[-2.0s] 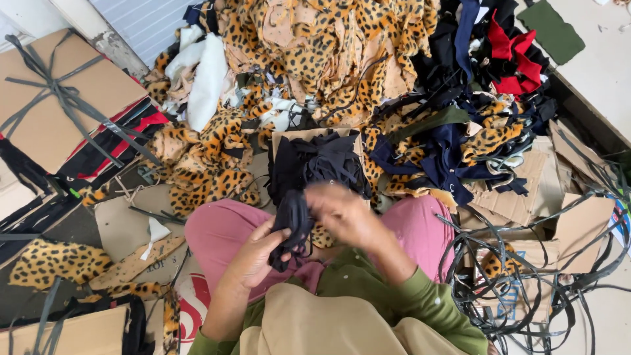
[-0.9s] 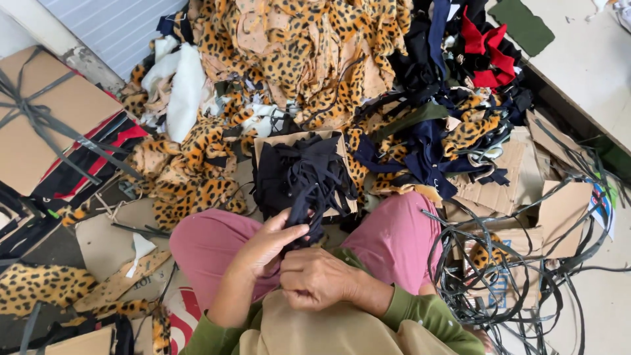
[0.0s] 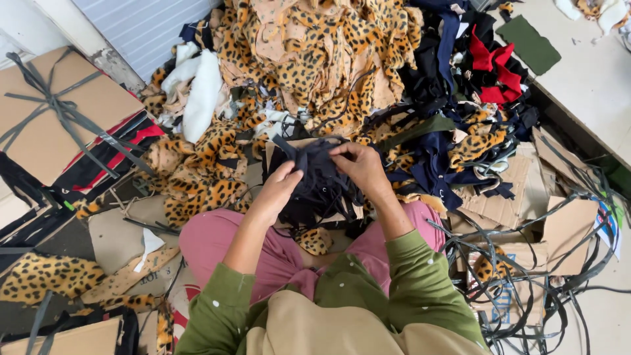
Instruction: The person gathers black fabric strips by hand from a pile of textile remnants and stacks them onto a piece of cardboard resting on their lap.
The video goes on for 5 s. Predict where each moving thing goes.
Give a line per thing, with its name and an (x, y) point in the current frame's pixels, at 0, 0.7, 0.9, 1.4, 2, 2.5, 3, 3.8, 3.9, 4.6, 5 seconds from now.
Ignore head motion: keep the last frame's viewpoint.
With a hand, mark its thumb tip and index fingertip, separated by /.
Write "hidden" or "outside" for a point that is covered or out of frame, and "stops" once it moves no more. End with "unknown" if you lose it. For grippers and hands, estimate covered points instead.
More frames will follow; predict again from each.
long thin black fabric strip: (348, 99) (348, 99) (348, 99) (348, 99) (348, 99) (348, 99) (348, 99) (351, 97) (355, 107) (298, 221) (296, 197)
left hand: (302, 176)/(297, 162) (274, 195)/(272, 184) (253, 198)/(254, 186) (281, 184)/(270, 171) (307, 189)/(297, 171) (306, 190)/(295, 172) (299, 200)/(287, 181) (282, 205)/(267, 189) (282, 202)/(265, 185) (306, 218)/(309, 194) (255, 237)/(278, 241)
right hand: (333, 158)/(331, 151) (305, 240)/(306, 238) (304, 229)/(302, 224) (318, 185)/(313, 176) (307, 172)/(308, 156) (308, 174)/(307, 157) (349, 143)/(351, 131) (371, 100)/(355, 95) (370, 114)/(352, 108) (281, 289)/(266, 284) (335, 140)/(331, 121)

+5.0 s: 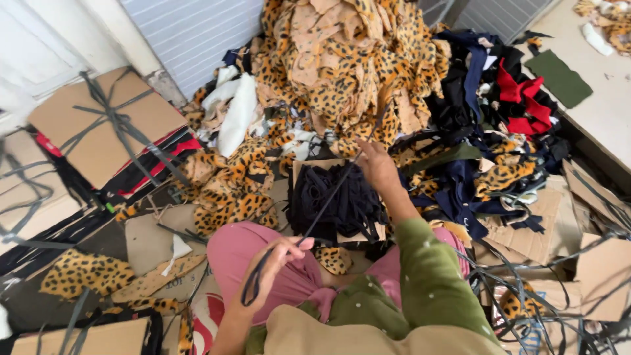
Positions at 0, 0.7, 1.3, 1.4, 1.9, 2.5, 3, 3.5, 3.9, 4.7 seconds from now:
long thin black fabric strip: (320, 212) (289, 245) (340, 187) hidden hidden hidden hidden hidden hidden hidden
small black fabric scrap: (529, 223) (529, 223) (529, 223) (529, 223) (529, 223) (529, 223) (529, 223) (512, 224) (405, 220) (342, 200)
left hand: (283, 247)/(303, 253) (316, 226)/(319, 206) (312, 218)/(300, 196) (318, 214)/(307, 192) (329, 218)/(321, 198) (325, 225)/(319, 204) (360, 227)/(356, 199) (357, 224)/(352, 198) (371, 225)/(371, 212) (283, 224)/(285, 213)
right hand: (360, 159)/(358, 141) (319, 239)/(316, 226) (353, 199)/(348, 186) (339, 197)/(342, 176) (331, 195)/(332, 178) (415, 196)/(424, 183) (495, 219)/(504, 212) (502, 223)/(510, 222) (405, 233)/(412, 230) (344, 202)/(343, 197)

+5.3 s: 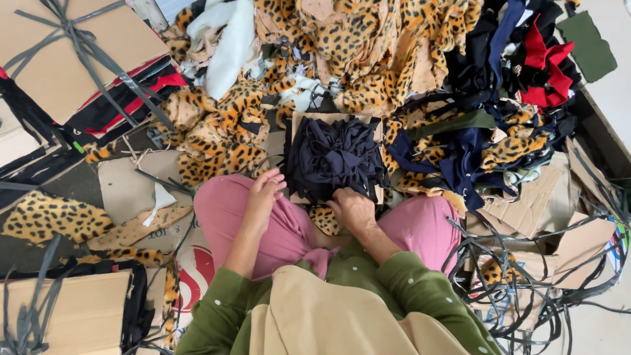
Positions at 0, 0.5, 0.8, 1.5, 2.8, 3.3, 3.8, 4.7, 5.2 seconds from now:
long wide black fabric strip: hidden hidden hidden hidden (448, 85) (461, 91) (369, 153) (358, 156) (329, 173)
left hand: (276, 183)/(278, 170) (273, 178)/(275, 164) (272, 181)/(274, 165) (325, 173)/(318, 152) (327, 158)/(320, 143) (334, 157)/(324, 138) (328, 180)/(334, 181) (296, 180)/(302, 168) (263, 179)/(268, 166)
right hand: (330, 203)/(338, 198) (314, 193)/(308, 181) (313, 190)/(315, 192) (335, 157)/(343, 137) (423, 108)/(425, 97) (457, 120)/(455, 109) (330, 224)/(324, 199) (412, 140)/(427, 133) (378, 184)/(389, 171)

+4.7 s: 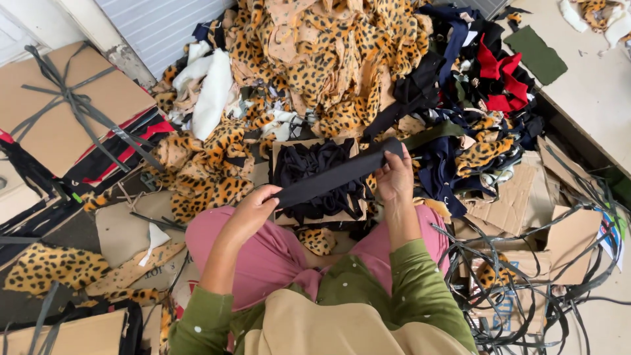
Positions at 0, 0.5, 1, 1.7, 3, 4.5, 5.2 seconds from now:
long wide black fabric strip: (337, 175) (314, 194) (301, 200) (290, 202) (324, 197) stops
wide black fabric piece: (392, 114) (392, 114) (392, 114) (392, 114) (392, 114) (392, 114) (383, 138)
left hand: (277, 202)/(282, 191) (248, 206)/(253, 193) (248, 206)/(252, 190) (231, 208)/(229, 197) (211, 209)/(209, 194) (318, 193)/(311, 172) (325, 174)/(322, 169)
right hand: (384, 154)/(397, 146) (362, 200)/(371, 186) (316, 195)/(316, 175) unknown

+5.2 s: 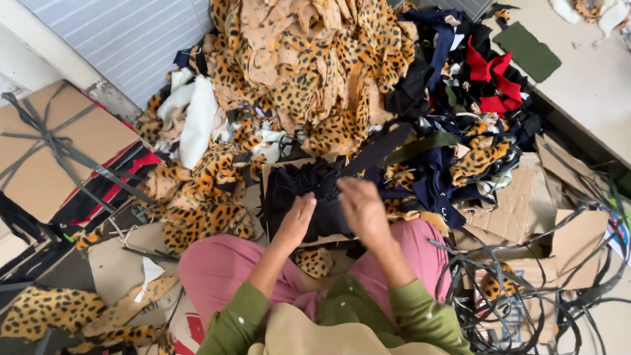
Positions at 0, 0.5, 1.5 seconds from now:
wide black fabric piece: (370, 158) (335, 198) (304, 219)
left hand: (314, 198)/(312, 191) (313, 224)/(313, 214) (257, 230)/(271, 216)
right hand: (341, 195)/(339, 183) (351, 209)/(348, 199) (318, 190)/(315, 190)

